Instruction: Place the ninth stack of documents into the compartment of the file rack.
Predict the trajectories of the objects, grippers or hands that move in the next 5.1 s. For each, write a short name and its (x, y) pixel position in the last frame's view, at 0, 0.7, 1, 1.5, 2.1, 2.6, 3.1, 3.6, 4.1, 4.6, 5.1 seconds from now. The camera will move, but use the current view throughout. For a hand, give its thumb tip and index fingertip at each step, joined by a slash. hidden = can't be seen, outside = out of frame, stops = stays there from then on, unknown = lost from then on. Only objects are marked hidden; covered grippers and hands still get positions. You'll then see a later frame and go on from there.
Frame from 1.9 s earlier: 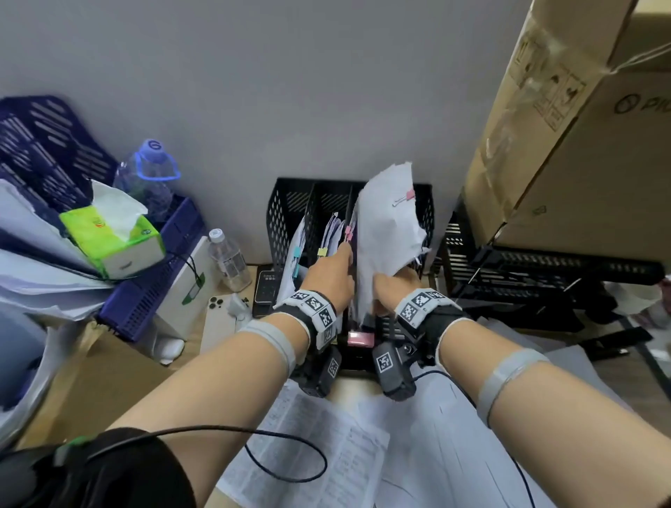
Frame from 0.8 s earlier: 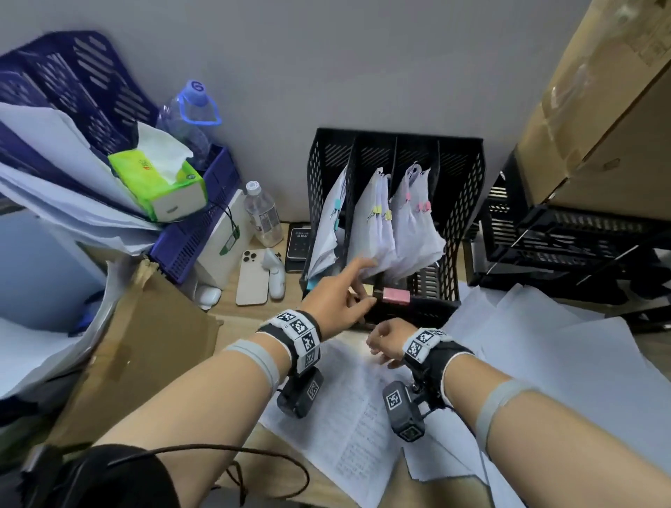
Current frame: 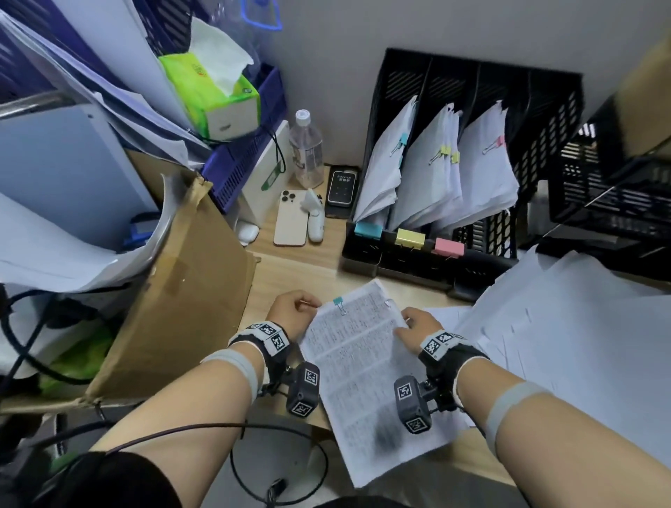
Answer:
printed document stack with teal binder clip: (367, 377) (398, 289) (418, 218) (455, 214) (440, 91) (407, 107) (393, 130) (415, 221) (424, 229) (440, 126) (407, 131)
left hand: (308, 312)/(319, 309) (366, 274)/(365, 265) (396, 214)/(393, 225) (399, 220)/(410, 185) (351, 167)/(358, 161) (343, 164)/(353, 131) (347, 164)/(355, 141) (347, 184)/(359, 175) (345, 208)/(348, 183) (352, 199)/(351, 176) (360, 180)/(366, 158)
right hand: (399, 330)/(399, 325) (458, 257)/(451, 256) (423, 206)/(477, 172) (480, 195)/(465, 174) (470, 69)/(449, 48) (425, 92)/(414, 68) (415, 106)/(399, 91) (458, 214)/(456, 220) (478, 228)/(464, 239) (505, 133)/(482, 127) (430, 140)/(424, 147)

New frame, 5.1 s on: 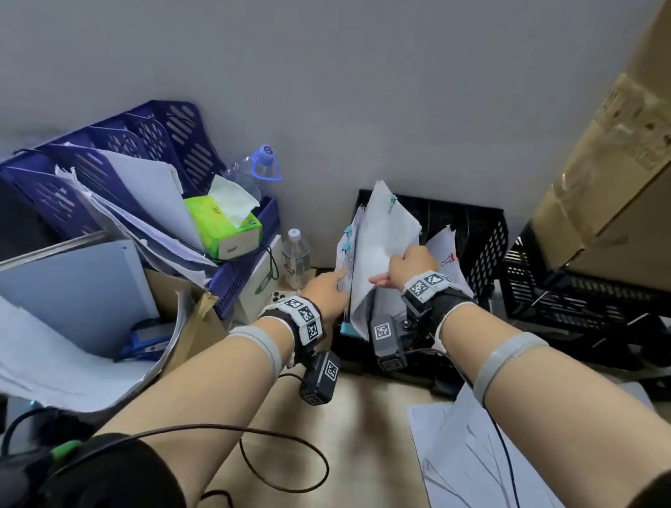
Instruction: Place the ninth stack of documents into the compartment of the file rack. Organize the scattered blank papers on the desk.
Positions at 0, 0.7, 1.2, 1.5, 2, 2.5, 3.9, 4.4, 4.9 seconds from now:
printed document stack with teal binder clip: (380, 251) (372, 281) stops
pile of blank white papers: (488, 456) (488, 456) (488, 456) (668, 507) (657, 484) (656, 460) outside outside outside
left hand: (344, 290)/(348, 271) (380, 326)/(388, 324) (502, 454)/(515, 456) (540, 465)/(543, 437) (541, 435)/(538, 397) (561, 455)/(544, 405) (588, 414)/(575, 405) (574, 404)/(563, 379) (584, 359)/(567, 340)
right hand: (397, 261)/(393, 267) (399, 344)/(383, 342) outside outside outside outside (656, 480)/(662, 474) (642, 446)/(643, 425) outside

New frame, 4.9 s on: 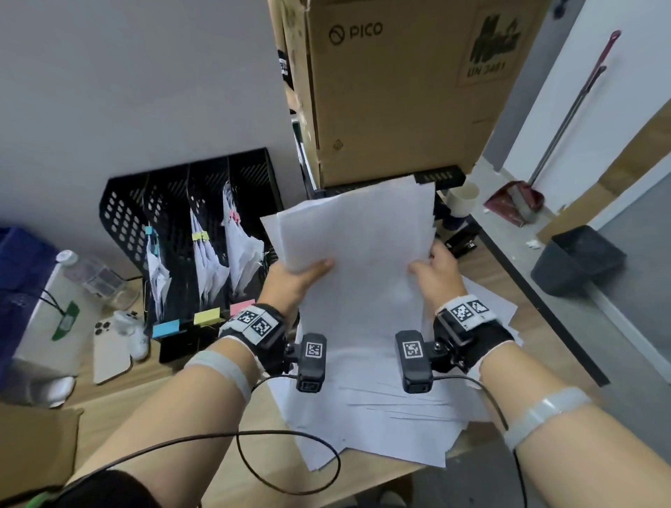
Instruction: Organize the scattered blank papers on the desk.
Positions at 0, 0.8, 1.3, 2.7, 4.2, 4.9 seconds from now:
pile of blank white papers: (364, 272) (409, 298) (390, 332) (413, 293) (365, 327) (380, 342)
left hand: (333, 265)/(325, 252) (369, 289)/(362, 276) (363, 334)/(346, 326) (378, 286)/(378, 284) (333, 329)/(324, 317) (354, 346)/(337, 336)
right hand: (412, 270)/(405, 243) (455, 290)/(451, 290) (423, 343)/(443, 330) (460, 294)/(454, 293) (390, 343)/(401, 324) (423, 353)/(423, 350)

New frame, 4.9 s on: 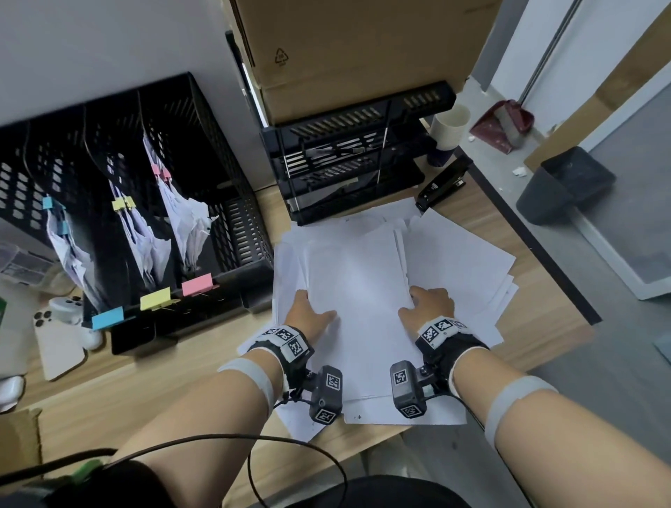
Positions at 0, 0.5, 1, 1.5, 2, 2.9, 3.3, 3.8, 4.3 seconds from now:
pile of blank white papers: (362, 306) (377, 303) (385, 226) (404, 254) (397, 247) (363, 292) (397, 209) (405, 260) (424, 326)
left hand: (333, 312)/(314, 301) (350, 313)/(348, 303) (337, 238)/(336, 227) (368, 254)/(365, 230) (368, 256)/(360, 234) (329, 296)/(327, 288) (359, 231)/(349, 216) (371, 261)/(363, 252) (380, 314)/(367, 291)
right hand: (409, 312)/(409, 309) (417, 308)/(420, 303) (435, 225)/(448, 204) (438, 260)/(457, 236) (433, 262)/(440, 248) (410, 303)/(405, 286) (439, 249)/(445, 222) (443, 281)/(447, 259) (473, 335)/(476, 317)

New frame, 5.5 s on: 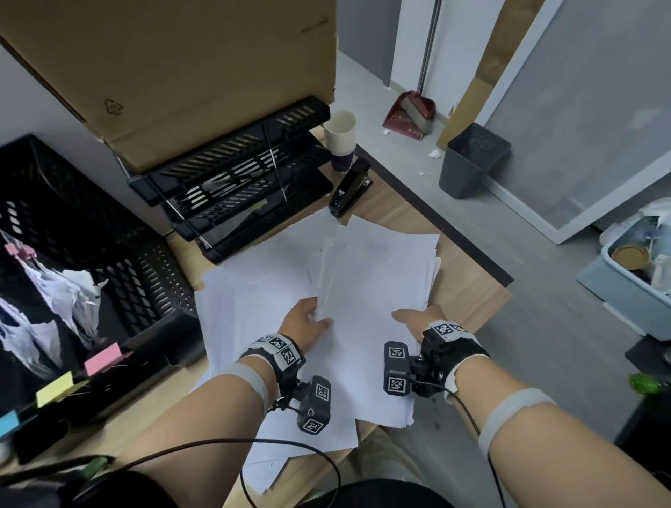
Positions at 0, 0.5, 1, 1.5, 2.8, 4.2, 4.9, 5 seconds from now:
pile of blank white papers: (372, 314) (421, 259) (309, 332) (288, 351) (305, 282) (303, 348) (313, 317) (313, 301)
left hand: (329, 318)/(328, 305) (318, 308)/(311, 299) (260, 334)/(245, 354) (259, 363)/(242, 360) (272, 295)/(262, 265) (262, 371)/(237, 332) (281, 326)/(256, 297) (275, 313)/(262, 306)
right hand: (398, 315)/(424, 317) (464, 271)/(465, 275) (347, 314)/(354, 311) (323, 341)/(342, 314) (355, 279)/(354, 253) (353, 332)/(374, 304) (342, 288)/(344, 279) (342, 267)/(345, 260)

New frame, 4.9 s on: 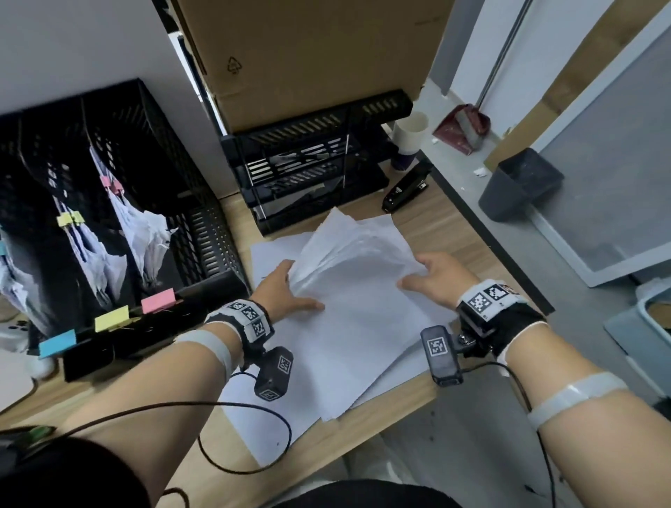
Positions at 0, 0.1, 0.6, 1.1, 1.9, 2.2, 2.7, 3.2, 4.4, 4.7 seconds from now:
pile of blank white papers: (359, 304) (364, 288) (357, 281) (325, 258) (326, 303) (328, 304) (353, 259) (361, 272) (256, 243) (273, 252)
single white paper sheet: hidden hidden hidden hidden hidden hidden hidden hidden (365, 253) (360, 287)
left hand: (325, 306)/(303, 274) (323, 292)/(310, 283) (309, 270)/(311, 267) (277, 267)/(276, 272) (295, 322)/(284, 308) (295, 324)/(289, 319) (302, 300)/(303, 295) (332, 292)/(323, 256) (220, 257)/(223, 258) (235, 262)/(235, 261)
right hand: (397, 281)/(397, 273) (402, 261)/(405, 255) (404, 269)/(410, 253) (382, 264)/(377, 271) (352, 318)/(374, 301) (356, 317)/(379, 301) (394, 296)/(391, 276) (398, 290)/(397, 273) (371, 277)/(367, 276) (382, 278)/(366, 280)

